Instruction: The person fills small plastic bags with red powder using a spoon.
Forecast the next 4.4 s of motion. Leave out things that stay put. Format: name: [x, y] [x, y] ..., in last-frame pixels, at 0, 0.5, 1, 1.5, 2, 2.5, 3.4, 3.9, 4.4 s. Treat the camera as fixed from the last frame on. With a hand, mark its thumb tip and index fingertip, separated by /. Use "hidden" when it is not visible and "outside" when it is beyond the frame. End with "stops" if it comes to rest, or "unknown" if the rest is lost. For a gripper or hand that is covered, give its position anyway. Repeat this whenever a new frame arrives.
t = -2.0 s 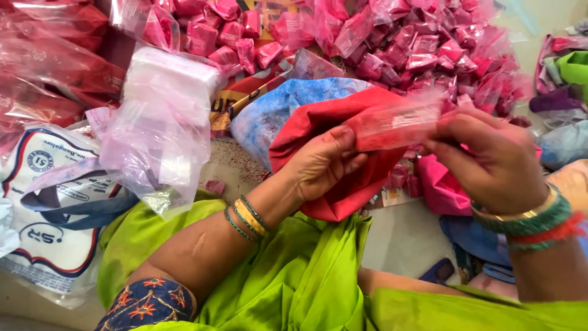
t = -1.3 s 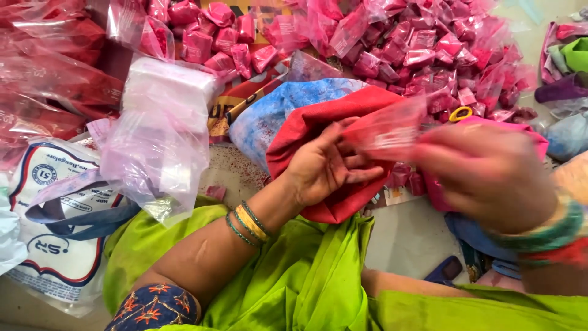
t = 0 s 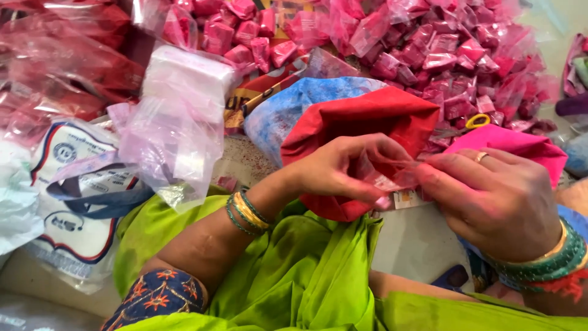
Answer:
small plastic bag of red powder: [384, 171] [288, 141] outside outside outside stops
left hand: [382, 199]/[407, 163] [308, 135]/[313, 123] outside outside [125, 131]/[126, 131] [223, 120]/[219, 113] [204, 110]/[191, 108] [201, 106]/[184, 110] [179, 142]/[167, 152]
right hand: [437, 189]/[419, 169] [414, 199]/[404, 173] [407, 194]/[397, 176] [400, 198]/[387, 176] [407, 196]/[396, 177] [469, 149]/[475, 137] [406, 229]/[398, 212] [495, 123]/[506, 106] [432, 197]/[431, 163]

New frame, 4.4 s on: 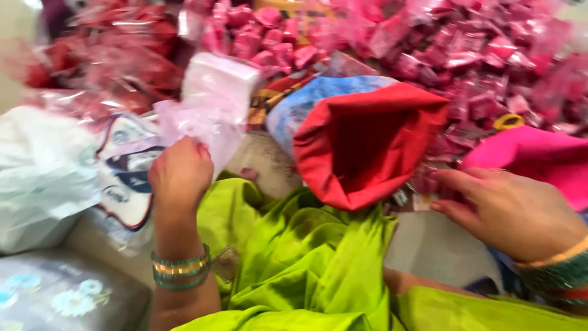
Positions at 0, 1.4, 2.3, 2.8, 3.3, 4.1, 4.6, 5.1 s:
small empty clear plastic bag: hidden [359, 137] [402, 136] [401, 150] [391, 153] [388, 183] [388, 161] [394, 180]
left hand: [201, 144]/[193, 154] [373, 128]/[373, 136] [379, 129]/[383, 126] [381, 138]/[370, 141] [383, 148]/[379, 154] [386, 172]/[386, 174] [382, 145]/[373, 144] [382, 189]/[420, 141]
right hand: [439, 206]/[441, 172] [444, 180]/[463, 127] [423, 161]/[427, 155] [403, 162]/[421, 113] [404, 172]/[398, 158] [410, 185]/[394, 170] [399, 190]/[397, 152] [387, 193]/[378, 181]

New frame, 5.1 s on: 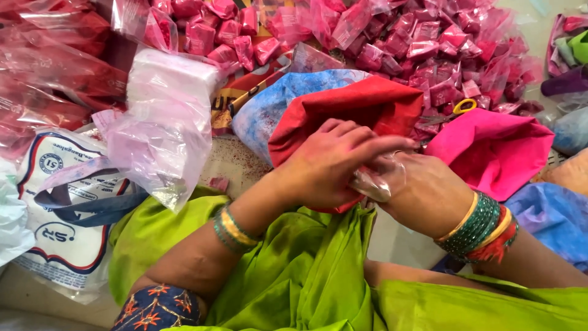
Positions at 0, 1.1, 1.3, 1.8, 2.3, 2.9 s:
small empty clear plastic bag: [379, 178] [360, 145] [366, 152] [367, 158] [360, 144] [361, 137]
left hand: [367, 189]/[407, 139] [337, 148]/[357, 121] [340, 157]/[353, 134] [340, 165]/[357, 139] [340, 153]/[355, 123] [335, 141]/[351, 117]
right hand: [370, 191]/[360, 179] [400, 174]/[373, 144] [402, 171]/[403, 162] [400, 178]/[385, 161] [390, 174]/[385, 153] [397, 179]/[400, 164]

